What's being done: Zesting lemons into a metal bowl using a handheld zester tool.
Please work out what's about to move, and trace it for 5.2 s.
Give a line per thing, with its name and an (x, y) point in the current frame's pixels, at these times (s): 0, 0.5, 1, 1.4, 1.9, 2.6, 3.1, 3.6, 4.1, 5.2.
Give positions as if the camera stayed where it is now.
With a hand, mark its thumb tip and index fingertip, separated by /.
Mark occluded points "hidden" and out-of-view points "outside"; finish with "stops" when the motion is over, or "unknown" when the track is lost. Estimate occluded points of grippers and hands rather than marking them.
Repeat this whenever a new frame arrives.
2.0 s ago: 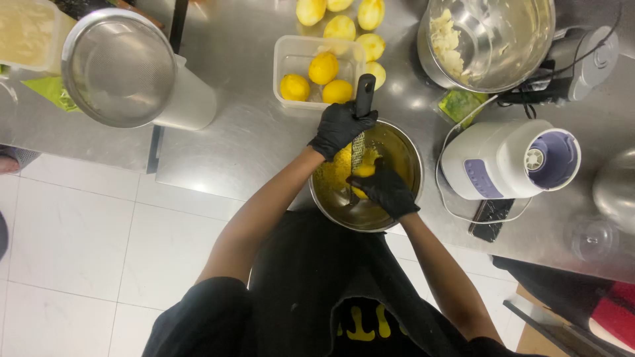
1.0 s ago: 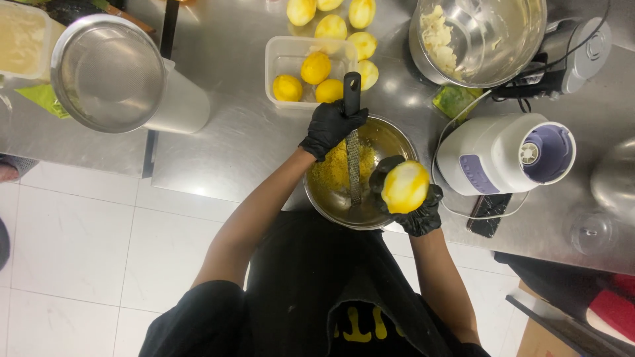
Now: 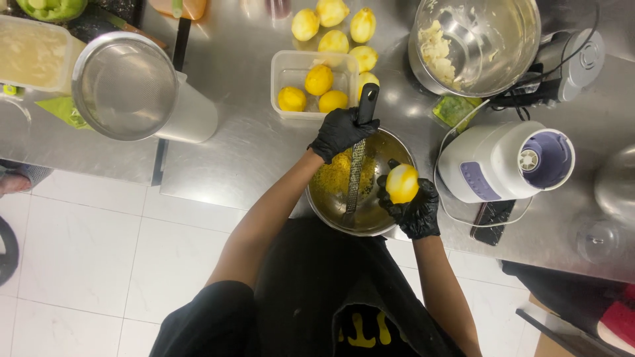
left hand: (378, 124)/(360, 130) (379, 122)/(361, 125) (378, 124)/(363, 127) (378, 124)/(362, 125) (377, 123)/(363, 125) (376, 124)/(361, 125) (373, 122)/(363, 117) (378, 124)/(361, 125) stops

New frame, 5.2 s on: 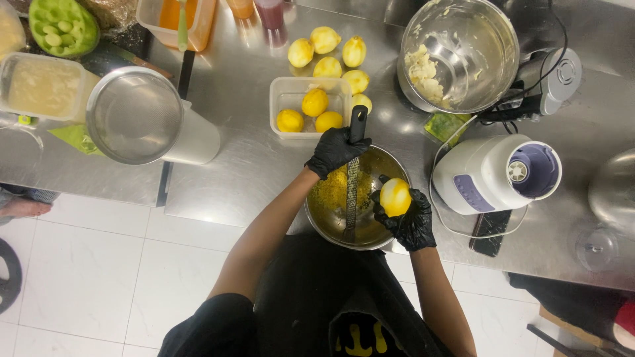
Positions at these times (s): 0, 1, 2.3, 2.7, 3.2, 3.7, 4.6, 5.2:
partly zested lemon: (395, 197) (395, 198) (393, 197) (368, 191) (361, 204) (358, 207) (362, 178) (356, 214)
right hand: (403, 183)/(389, 184) (402, 179)/(386, 183) (401, 185)/(389, 186) (354, 195)/(375, 172) (348, 214)/(370, 186) (342, 215)/(369, 184) (345, 230)/(367, 206) (337, 216)/(368, 190)

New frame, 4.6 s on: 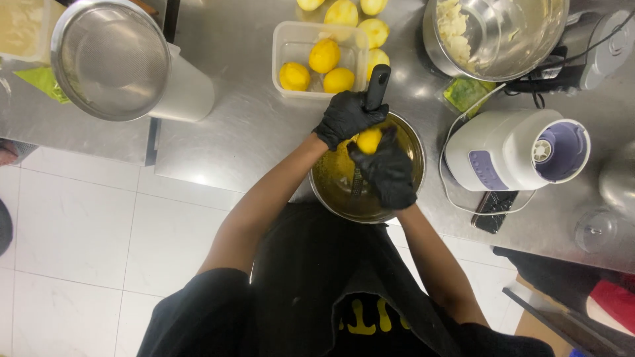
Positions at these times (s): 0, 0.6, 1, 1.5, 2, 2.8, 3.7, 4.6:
partly zested lemon: (370, 142) (361, 180) (364, 174) (363, 174) (366, 142) (374, 176) (396, 180) (380, 145)
right hand: (347, 196)/(372, 172) (341, 181)/(376, 155) (348, 177)/(377, 153) (349, 184)/(375, 152) (345, 170)/(379, 140) (363, 181)/(387, 155) (418, 174)/(393, 159) (363, 146)/(393, 127)

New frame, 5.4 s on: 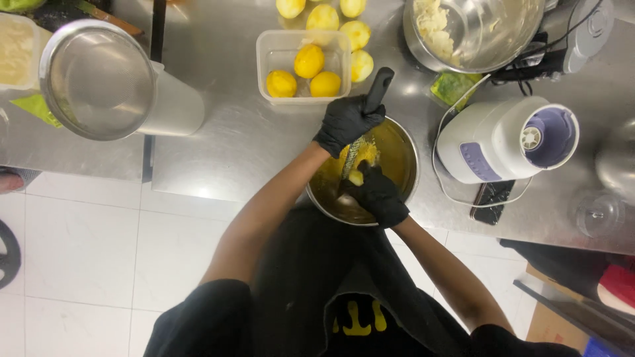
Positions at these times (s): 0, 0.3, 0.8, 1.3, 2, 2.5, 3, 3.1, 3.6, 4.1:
metal zester with black handle: (359, 135) (359, 130) (360, 120) (357, 128) (357, 133) (359, 127) stops
partly zested lemon: (357, 178) (376, 146) (365, 138) (358, 172) (359, 178) (362, 148) (391, 165) (392, 168) (380, 160) (385, 168)
left hand: (381, 109)/(362, 116) (376, 107)/(362, 114) (375, 101)/(366, 99) (377, 107)/(364, 108) (378, 109)/(360, 115) (377, 108)/(362, 114) (375, 104)/(360, 107) (375, 104)/(359, 105) (378, 105)/(363, 104) (378, 104)/(373, 94)
right hand: (348, 181)/(362, 159) (358, 152)/(383, 132) (345, 149)/(374, 128) (341, 177)/(365, 150) (342, 182)/(367, 158) (345, 163)/(370, 135) (404, 160)/(386, 143) (403, 157)/(383, 143) (401, 150)/(377, 148) (397, 141)/(377, 142)

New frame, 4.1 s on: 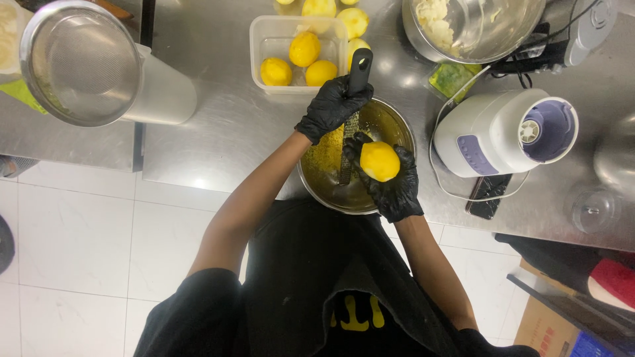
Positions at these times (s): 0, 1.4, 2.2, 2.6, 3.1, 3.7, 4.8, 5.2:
metal zester with black handle: (352, 117) (340, 119) (342, 124) (340, 114) (338, 119) (348, 125) stops
partly zested lemon: (379, 161) (350, 147) (347, 153) (342, 133) (343, 148) (384, 169) (352, 164) (350, 171)
left hand: (370, 96)/(366, 86) (346, 68)/(352, 73) (353, 76)/(353, 83) (352, 75)/(353, 71) (348, 73)/(348, 76) (364, 83)/(364, 82) (361, 74)/(360, 84) (359, 72)/(357, 82)
right hand: (390, 133)/(370, 135) (332, 159)/(363, 121) (345, 159)/(364, 140) (337, 176)/(346, 147) (335, 163)/(350, 150) (377, 173)/(373, 144) (340, 167)/(361, 142) (337, 175)/(358, 151)

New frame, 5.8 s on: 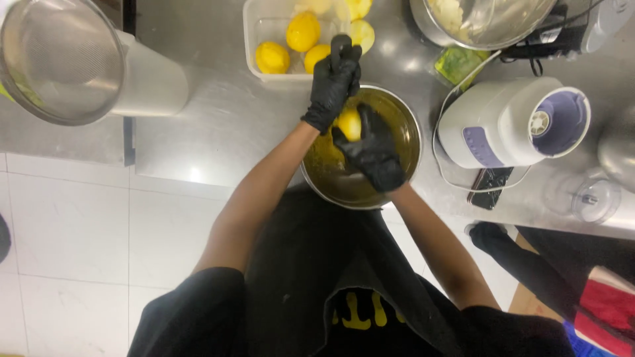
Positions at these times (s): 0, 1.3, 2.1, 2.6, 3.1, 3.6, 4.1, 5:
metal zester with black handle: (342, 101) (346, 118) (347, 128) (345, 117) (348, 117) (347, 114) (344, 111) (348, 118)
partly zested lemon: (349, 125) (362, 153) (360, 151) (380, 163) (381, 162) (350, 134) (348, 128) (354, 153)
left hand: (353, 59)/(348, 71) (354, 71)/(348, 84) (351, 86)/(360, 89) (352, 73)/(352, 84) (357, 69)/(358, 80) (358, 70)/(358, 70) (354, 72)/(354, 81) (358, 72)/(360, 80)
right hand: (338, 169)/(359, 144) (350, 173)/(370, 152) (347, 169)/(354, 153) (395, 154)/(386, 149) (396, 165)/(385, 138) (335, 142)/(364, 114) (336, 158)/(365, 130) (340, 163)/(367, 139)

